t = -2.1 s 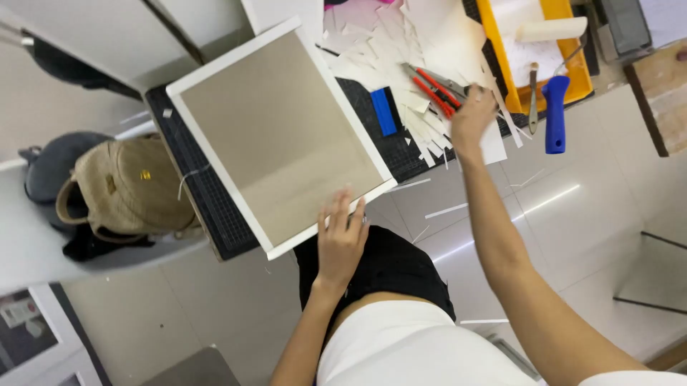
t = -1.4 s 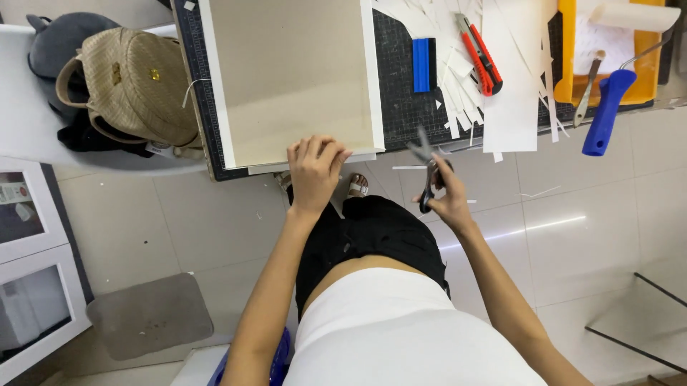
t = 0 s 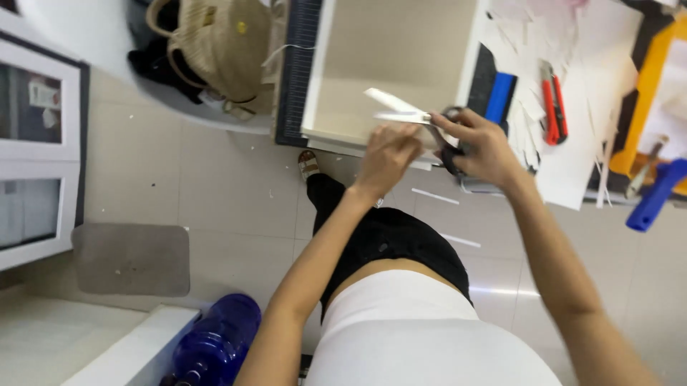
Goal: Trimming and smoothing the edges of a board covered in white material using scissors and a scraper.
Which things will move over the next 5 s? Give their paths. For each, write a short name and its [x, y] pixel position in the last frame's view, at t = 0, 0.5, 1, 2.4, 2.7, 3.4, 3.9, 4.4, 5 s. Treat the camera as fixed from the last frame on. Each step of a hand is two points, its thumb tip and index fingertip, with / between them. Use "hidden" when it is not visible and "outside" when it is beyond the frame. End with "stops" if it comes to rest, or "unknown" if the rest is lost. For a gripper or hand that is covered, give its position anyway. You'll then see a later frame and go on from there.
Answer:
tan board with white edges: [393, 62] [387, 40] [388, 33] [392, 53] [407, 48] [403, 65] [406, 65] [400, 67] [382, 44]
black-handled scissors: [427, 119] [347, 109] [342, 94] [520, 52] [504, 183] [476, 172] [469, 175] [464, 176] [354, 110]
left hand: [426, 149]/[416, 149] [424, 149]/[416, 148] [428, 144]/[421, 143] [403, 158]/[406, 160] [456, 162]/[459, 151] [442, 152]/[432, 150] [443, 149]/[433, 149] [442, 149]/[432, 149] [409, 145]/[415, 144]
right hand: [433, 158]/[430, 119] [382, 117]/[350, 109] [369, 100]/[342, 86] [475, 90]/[518, 44] [473, 208]/[505, 172] [462, 185]/[481, 160] [448, 187]/[475, 165] [444, 195]/[470, 170] [384, 105]/[341, 97]

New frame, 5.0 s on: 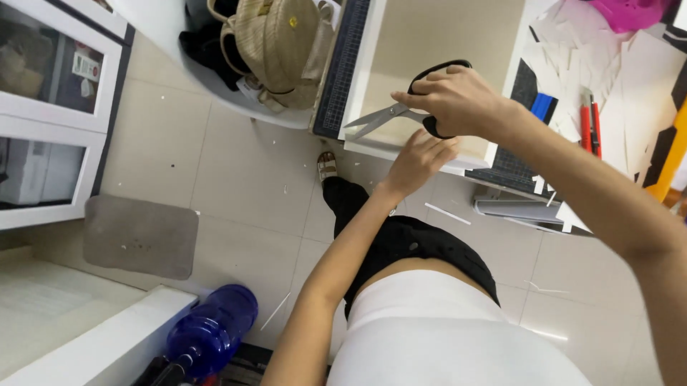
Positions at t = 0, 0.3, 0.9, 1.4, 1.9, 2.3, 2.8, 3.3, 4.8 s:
tan board with white edges: [442, 49] [435, 52] [444, 46] [440, 53] [442, 66] [441, 64] [441, 64] [454, 48] [460, 55]
black-handled scissors: [404, 109] [394, 113] [395, 91] [580, 140] [533, 151] [533, 149] [539, 157] stops
small wooden-handled brush: [682, 200] [682, 200] [682, 200] [682, 200] [682, 200] [682, 200] [682, 200] outside outside
left hand: [449, 151]/[456, 150] [449, 149]/[454, 148] [455, 154]/[456, 145] [563, 180]/[583, 130] [349, 122]/[345, 133] [309, 130]/[310, 142] [295, 157]/[292, 125] [415, 151]/[407, 138] [423, 151]/[447, 156]
right hand: [433, 108]/[393, 95] [424, 102]/[384, 98] [424, 91]/[385, 70] [548, 165]/[581, 142] [524, 181]/[538, 156] [524, 180]/[533, 156] [667, 222]/outside outside outside

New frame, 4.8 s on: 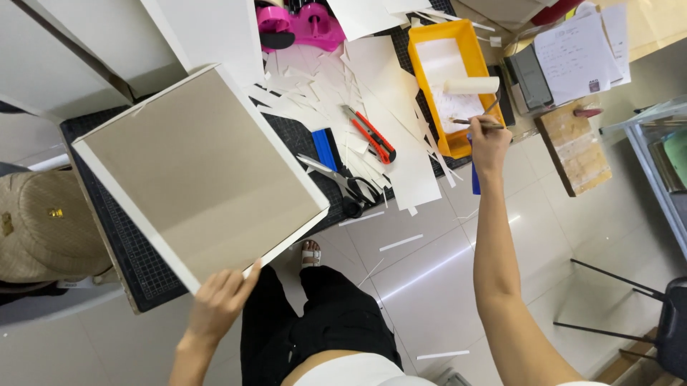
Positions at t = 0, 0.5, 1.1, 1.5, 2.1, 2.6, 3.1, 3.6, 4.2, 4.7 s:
tan board with white edges: [201, 177] [202, 185] [205, 198] [199, 192] [200, 185] [209, 194] [210, 197] [200, 188] [202, 179] [208, 178]
small wooden-handled brush: [478, 123] [490, 173] [250, 331] [284, 307] [333, 265] [282, 326] [218, 355] [310, 278] [367, 248] [351, 237]
left hand: [237, 272]/[258, 262] [325, 261]/[338, 255] [229, 305]/[213, 263] [221, 302]/[212, 262] [220, 302]/[213, 260] [233, 299]/[216, 264] [233, 293]/[215, 267] [224, 301]/[212, 267] [251, 263]/[249, 250] [271, 261]/[262, 236]
right hand: [474, 117]/[469, 122] [489, 159]/[489, 168] [220, 310]/[222, 312] [261, 285]/[262, 290] [308, 245]/[309, 250] [247, 300]/[243, 306] [187, 336]/[189, 339] [280, 264]/[280, 270] [344, 223]/[339, 229] [324, 222]/[323, 228]

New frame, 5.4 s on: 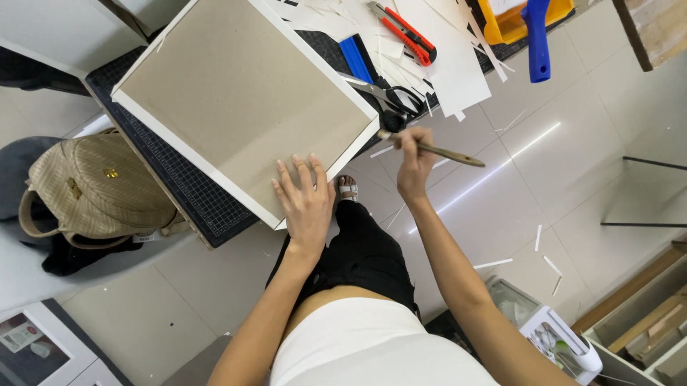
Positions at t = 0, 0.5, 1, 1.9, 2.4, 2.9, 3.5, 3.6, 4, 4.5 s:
tan board with white edges: [246, 103] [244, 105] [240, 107] [252, 100] [251, 150] [200, 202] [230, 129] [232, 135] [235, 145] [228, 140]
small wooden-handled brush: [432, 149] [410, 145] [401, 158] [426, 130] outside outside [504, 49] [453, 109] [317, 260] [360, 232]
left hand: [328, 182]/[314, 158] [330, 181]/[314, 159] [332, 185]/[312, 159] [237, 87]/[218, 59] [145, 103]/[142, 117] [224, 287]/[217, 286] [315, 187]/[327, 182] [331, 212]/[335, 203] [282, 240]/[258, 211] [276, 241]/[260, 210]
right hand: [406, 131]/[399, 138] [377, 142]/[374, 154] [372, 142]/[366, 152] [396, 118]/[395, 128] outside outside [493, 34]/[494, 41] [437, 92]/[438, 97] [286, 246]/[287, 248] [330, 211]/[327, 214]

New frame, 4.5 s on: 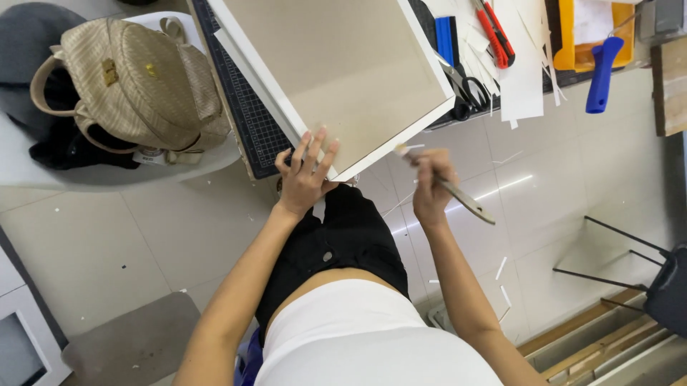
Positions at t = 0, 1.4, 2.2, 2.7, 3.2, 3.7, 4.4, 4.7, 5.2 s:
tan board with white edges: [331, 64] [333, 67] [333, 61] [332, 50] [331, 56] [335, 72] [335, 75] [334, 70] [333, 55]
small wooden-handled brush: [447, 186] [486, 179] [458, 145] [499, 121] [476, 130] [397, 179] [369, 215] [398, 196] [416, 183]
left hand: [345, 179]/[339, 144] [349, 180]/[338, 145] [350, 181]/[338, 146] [349, 175]/[339, 144] [348, 178]/[337, 145] [347, 177]/[330, 147] [342, 179]/[323, 149] stops
right hand: [422, 159]/[416, 162] [468, 153]/[457, 151] [442, 131]/[439, 135] [478, 104]/[472, 111] [454, 110]/[446, 121] [372, 165]/[371, 173] [350, 193]/[351, 194] [381, 178]/[380, 180] [388, 169]/[387, 174]

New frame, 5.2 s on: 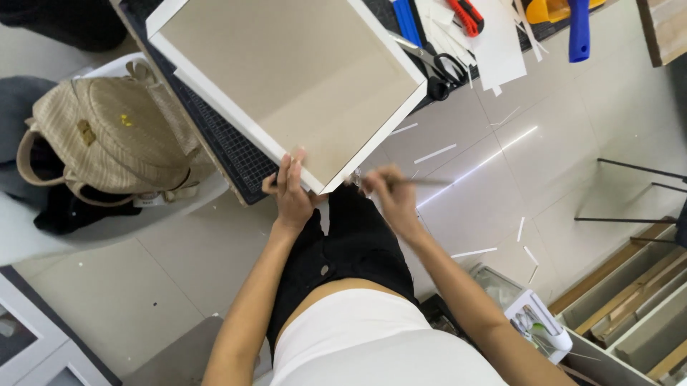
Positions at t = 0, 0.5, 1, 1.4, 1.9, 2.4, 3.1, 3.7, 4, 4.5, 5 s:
tan board with white edges: [288, 71] [295, 55] [297, 56] [303, 74] [323, 111] [303, 72] [286, 76] stops
small wooden-handled brush: [399, 181] [468, 97] outside stops
blue scraper with black edge: [407, 21] [407, 21] [407, 21] [407, 23] [436, 116] [377, 59] [379, 99] [371, 82] outside outside outside
left hand: [330, 192]/[301, 163] [329, 192]/[301, 165] [170, 58]/[143, 47] [199, 71]/[149, 55] [248, 155]/[197, 176] [297, 107]/[270, 97] [349, 37]/[332, 2] [351, 37]/[332, 1] [349, 36]/[332, 0] [349, 32]/outside [366, 15]/outside
right hand: [369, 172]/[369, 177] [440, 84]/[439, 92] outside [416, 22]/[429, 5] [445, 104]/[443, 95] [390, 36]/[388, 19] [394, 106]/[391, 80] [387, 74]/[386, 60] outside outside outside

